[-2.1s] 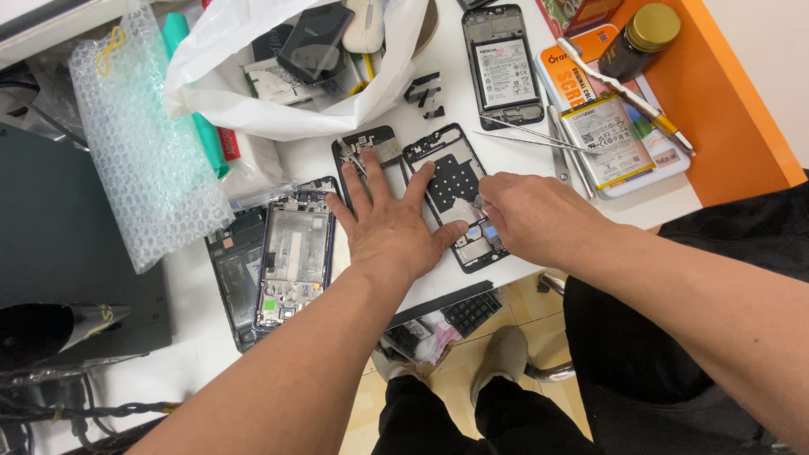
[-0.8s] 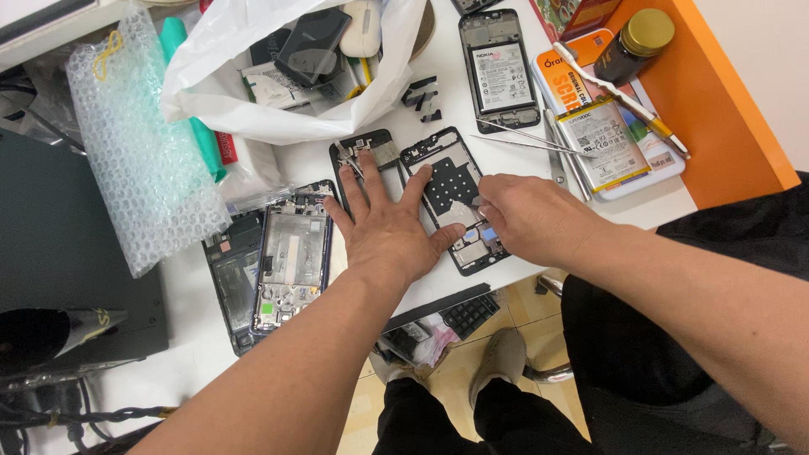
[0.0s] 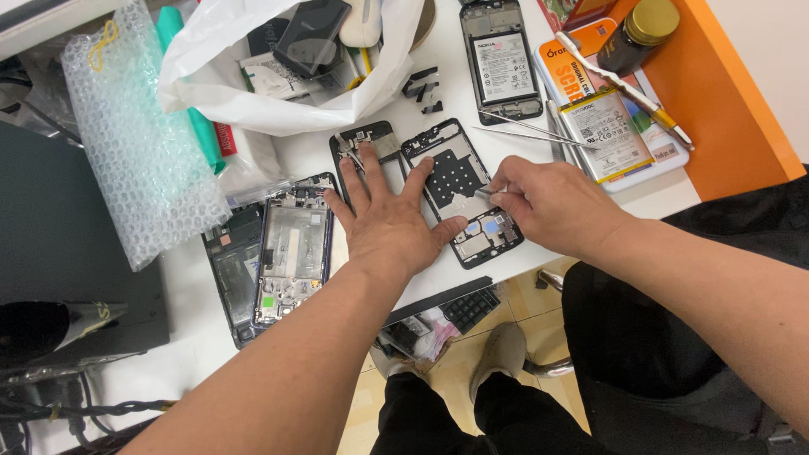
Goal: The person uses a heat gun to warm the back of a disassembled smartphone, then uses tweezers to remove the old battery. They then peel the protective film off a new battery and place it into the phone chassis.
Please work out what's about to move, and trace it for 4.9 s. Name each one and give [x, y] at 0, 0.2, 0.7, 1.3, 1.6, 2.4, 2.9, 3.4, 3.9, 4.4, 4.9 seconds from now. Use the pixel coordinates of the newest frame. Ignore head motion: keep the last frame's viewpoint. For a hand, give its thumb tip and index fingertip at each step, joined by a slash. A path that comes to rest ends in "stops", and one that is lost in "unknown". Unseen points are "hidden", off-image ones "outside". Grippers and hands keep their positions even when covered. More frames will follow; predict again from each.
right hand: [496, 201]/[500, 191] [493, 205]/[496, 200] stops

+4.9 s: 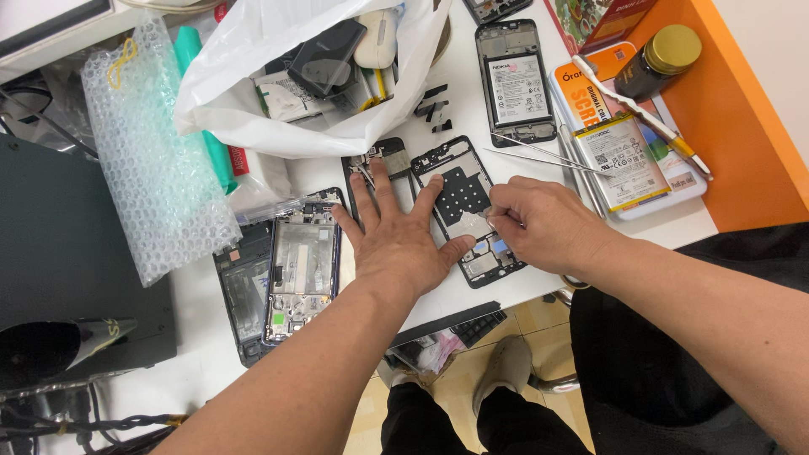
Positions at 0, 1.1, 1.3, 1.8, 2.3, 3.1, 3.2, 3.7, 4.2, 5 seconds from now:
thin metal craft knife: [490, 212] [494, 212] [497, 215] [478, 208] [465, 207] [485, 218] [486, 217] [483, 215] [487, 215] [490, 210]
right hand: [497, 222]/[503, 222] [497, 222]/[505, 223] [494, 215]/[503, 214] [484, 217]/[494, 212] [485, 216]/[494, 201] [498, 226]/[505, 218] stops

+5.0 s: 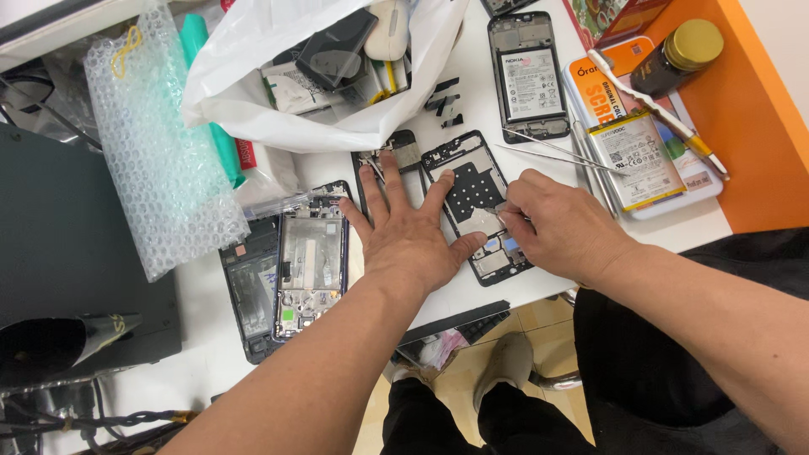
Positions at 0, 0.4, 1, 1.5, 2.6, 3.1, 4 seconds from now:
black phone midframe with dotted pad: [478, 207] [478, 207] [479, 214] [480, 223] [478, 240] stops
thin metal craft knife: [501, 210] [504, 203] [504, 198] [538, 174] [522, 221] stops
yellow-edged phone battery: [637, 161] [637, 161] [637, 161] [637, 161] [660, 164] [652, 167] [501, 212]
metal tweezers: [561, 152] [561, 152] [561, 152] [561, 152] [561, 152] [551, 177] [541, 185]
left hand: [486, 242]/[448, 173] [488, 241]/[449, 173] [483, 247]/[447, 179] [474, 252]/[451, 188] [524, 212]/[518, 166] [529, 191]/[528, 166] [464, 163]/[476, 173]
right hand: [505, 219]/[514, 213] [504, 208]/[516, 205] [485, 200]/[509, 199] [542, 191]/[536, 156] [615, 169]/[637, 154] [595, 203]/[647, 141] [604, 177]/[591, 166]

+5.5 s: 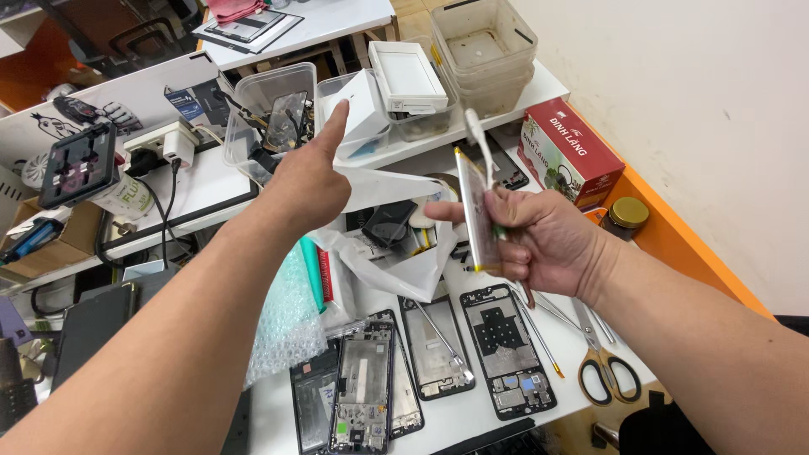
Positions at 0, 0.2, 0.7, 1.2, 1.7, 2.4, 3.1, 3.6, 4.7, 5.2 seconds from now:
yellow-edged phone battery: [475, 212] [446, 220] [466, 194] [471, 199] [476, 193] [480, 190] [475, 202] [470, 181] [698, 300] [698, 300]
yellow-edged silver battery: hidden hidden hidden hidden hidden hidden hidden hidden [586, 310] [599, 297]
white toothbrush: [490, 177] [463, 173] [509, 162] [498, 156] [499, 152] [499, 155] [494, 167] [516, 155] [625, 246] [643, 241]
white plastic bag of parts: [379, 234] [379, 234] [379, 234] [368, 224] [367, 219] [370, 216] [360, 227] [386, 207] [398, 218] [398, 218]
left hand: [335, 184]/[346, 104] [348, 194]/[346, 168] [349, 143]/[344, 139] [419, 239]/[400, 209] [387, 211]/[396, 191] [428, 230]/[448, 225] [399, 245]/[404, 240] [407, 220]/[405, 198] [548, 253]/[564, 269] [560, 247]/[567, 254]
right hand: [485, 192]/[440, 216] [456, 192]/[433, 204] [477, 182]/[479, 190] [473, 190]/[479, 196] [471, 185]/[475, 200] [471, 185]/[470, 196] [465, 198]/[464, 208] [475, 170]/[484, 187] [632, 269]/[626, 249] [606, 261]/[604, 270]

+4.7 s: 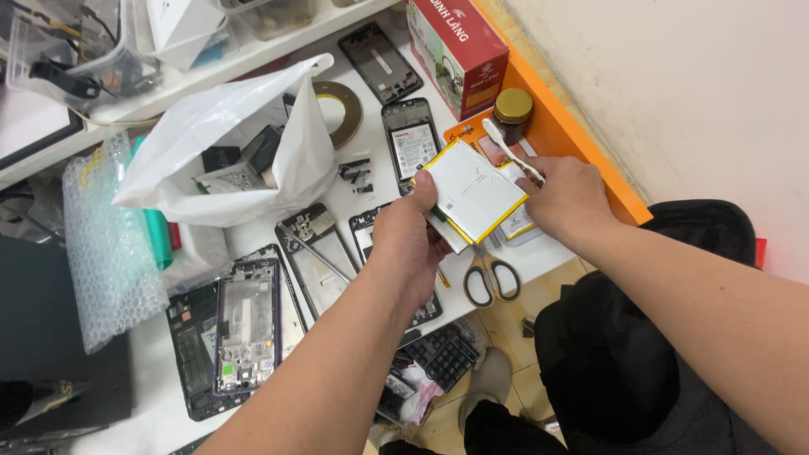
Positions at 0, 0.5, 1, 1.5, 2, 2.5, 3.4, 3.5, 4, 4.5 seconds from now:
yellow-edged OPPO battery: [471, 191] [471, 186] [509, 149] [529, 157] [538, 168] [429, 182] [465, 210] [469, 211] [470, 228] [466, 231]
yellow-edged silver battery: [447, 233] [459, 217] [470, 189] [475, 195] [483, 195] [471, 186] stops
white toothbrush: [516, 159] [516, 152] [569, 131] [568, 261] [563, 281] [515, 202] [516, 203] [520, 205] [519, 223] [514, 227]
silver screwdriver: [316, 254] [316, 254] [316, 254] [316, 254] [316, 254] [316, 254] [316, 254] [306, 235] [291, 236] [279, 238]
left hand: [423, 175]/[447, 191] [429, 167]/[449, 174] [457, 196]/[473, 181] [469, 206]/[450, 200] [456, 187]/[451, 175] [423, 185]/[426, 185] [410, 258]/[350, 257] [403, 258]/[360, 262] [371, 266]/[363, 266] [346, 261]/[336, 261]
right hand: [523, 184]/[522, 163] [482, 178]/[486, 188] [531, 142]/[529, 156] [517, 173]/[507, 189] [528, 176]/[506, 201] [469, 189]/[460, 220] [478, 212]/[482, 222] [480, 216]/[485, 226] [484, 234]/[489, 246] [481, 235]/[485, 249]

